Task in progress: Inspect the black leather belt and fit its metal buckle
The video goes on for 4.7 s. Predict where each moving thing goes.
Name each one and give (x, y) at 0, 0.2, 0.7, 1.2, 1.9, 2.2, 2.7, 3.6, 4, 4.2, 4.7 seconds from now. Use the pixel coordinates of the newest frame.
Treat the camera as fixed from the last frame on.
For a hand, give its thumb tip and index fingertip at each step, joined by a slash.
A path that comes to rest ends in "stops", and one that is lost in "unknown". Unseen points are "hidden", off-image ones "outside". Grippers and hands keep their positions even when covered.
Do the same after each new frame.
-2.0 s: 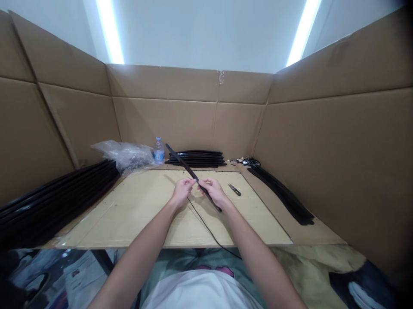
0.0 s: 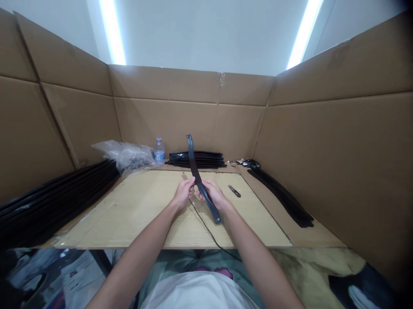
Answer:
curved black belt strip: (197, 177) (196, 177) (197, 177) (194, 175) (193, 179) (193, 180) (195, 178) (193, 177) (196, 180) (197, 182) (200, 185)
left hand: (194, 178)/(194, 186) (194, 178)/(194, 186) (200, 184)/(197, 188) (196, 182)/(192, 187) (196, 182)/(194, 186) (197, 183)/(194, 187) (196, 182)/(193, 188) (197, 182)/(196, 189) (198, 182)/(195, 191) (198, 183)/(196, 191) (203, 185)/(200, 191)
right hand: (202, 181)/(200, 186) (202, 181)/(200, 186) (201, 182)/(203, 188) (201, 184)/(204, 185) (202, 184)/(202, 187) (199, 190)/(199, 191) (198, 195)/(200, 188) (199, 190)/(199, 185) (200, 189)/(202, 186) (205, 185)/(203, 185) (205, 192)/(204, 192)

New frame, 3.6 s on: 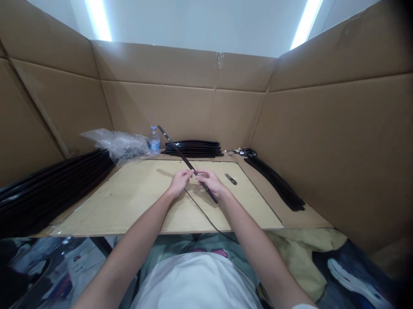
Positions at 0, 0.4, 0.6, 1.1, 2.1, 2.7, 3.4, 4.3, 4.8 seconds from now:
curved black belt strip: (190, 166) (193, 169) (194, 171) (197, 173) (191, 164) (191, 165) (190, 165) (192, 165) (189, 165)
right hand: (195, 178)/(195, 173) (197, 178)/(199, 175) (201, 173)/(200, 173) (202, 180)/(201, 180) (196, 175)/(196, 172) (197, 173)/(199, 175) (197, 172)/(199, 175) (195, 180)/(199, 177) (195, 177)/(196, 173)

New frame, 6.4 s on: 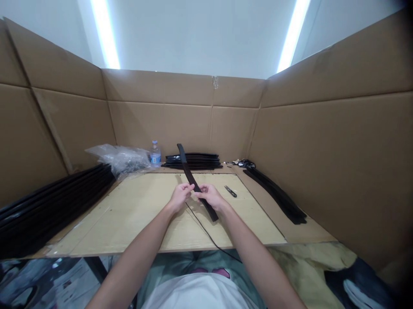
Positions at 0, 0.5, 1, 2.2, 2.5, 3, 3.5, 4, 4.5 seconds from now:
right hand: (194, 195)/(197, 191) (198, 184)/(197, 191) (195, 191)/(196, 188) (196, 188)/(199, 187) (195, 191)/(198, 186) (197, 186)/(198, 188) (200, 182)/(199, 189) (194, 192)/(195, 190) (199, 183)/(199, 189)

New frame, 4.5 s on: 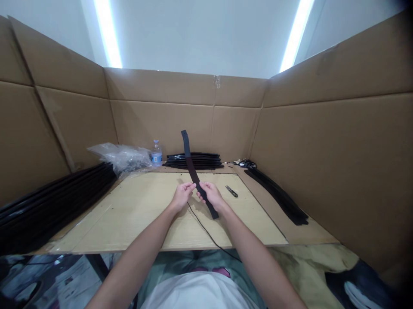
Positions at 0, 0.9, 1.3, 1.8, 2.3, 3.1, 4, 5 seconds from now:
right hand: (200, 183)/(200, 189) (200, 183)/(203, 188) (198, 186)/(201, 187) (195, 191)/(195, 189) (200, 183)/(201, 188) (196, 189)/(195, 184) (194, 191)/(194, 188) (195, 193)/(198, 185)

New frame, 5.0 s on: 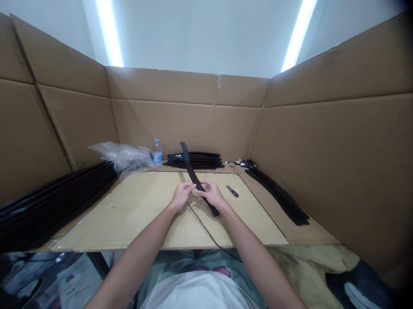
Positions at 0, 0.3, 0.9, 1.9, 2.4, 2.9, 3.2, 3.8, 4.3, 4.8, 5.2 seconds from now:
right hand: (195, 192)/(198, 184) (196, 193)/(199, 182) (196, 193)/(198, 183) (196, 190)/(194, 183) (194, 193)/(196, 189) (200, 184)/(200, 190) (200, 184)/(201, 190) (194, 190)/(194, 188) stops

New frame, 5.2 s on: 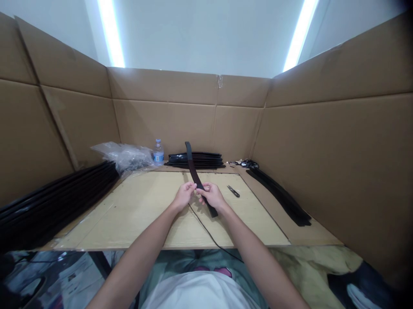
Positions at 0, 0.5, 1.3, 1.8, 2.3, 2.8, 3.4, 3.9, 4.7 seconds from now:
right hand: (197, 189)/(200, 187) (198, 190)/(203, 187) (196, 192)/(198, 187) (197, 192)/(200, 189) (198, 189)/(199, 188) (197, 195)/(196, 186) (197, 197)/(197, 186) (197, 196)/(202, 190) (200, 186)/(202, 187)

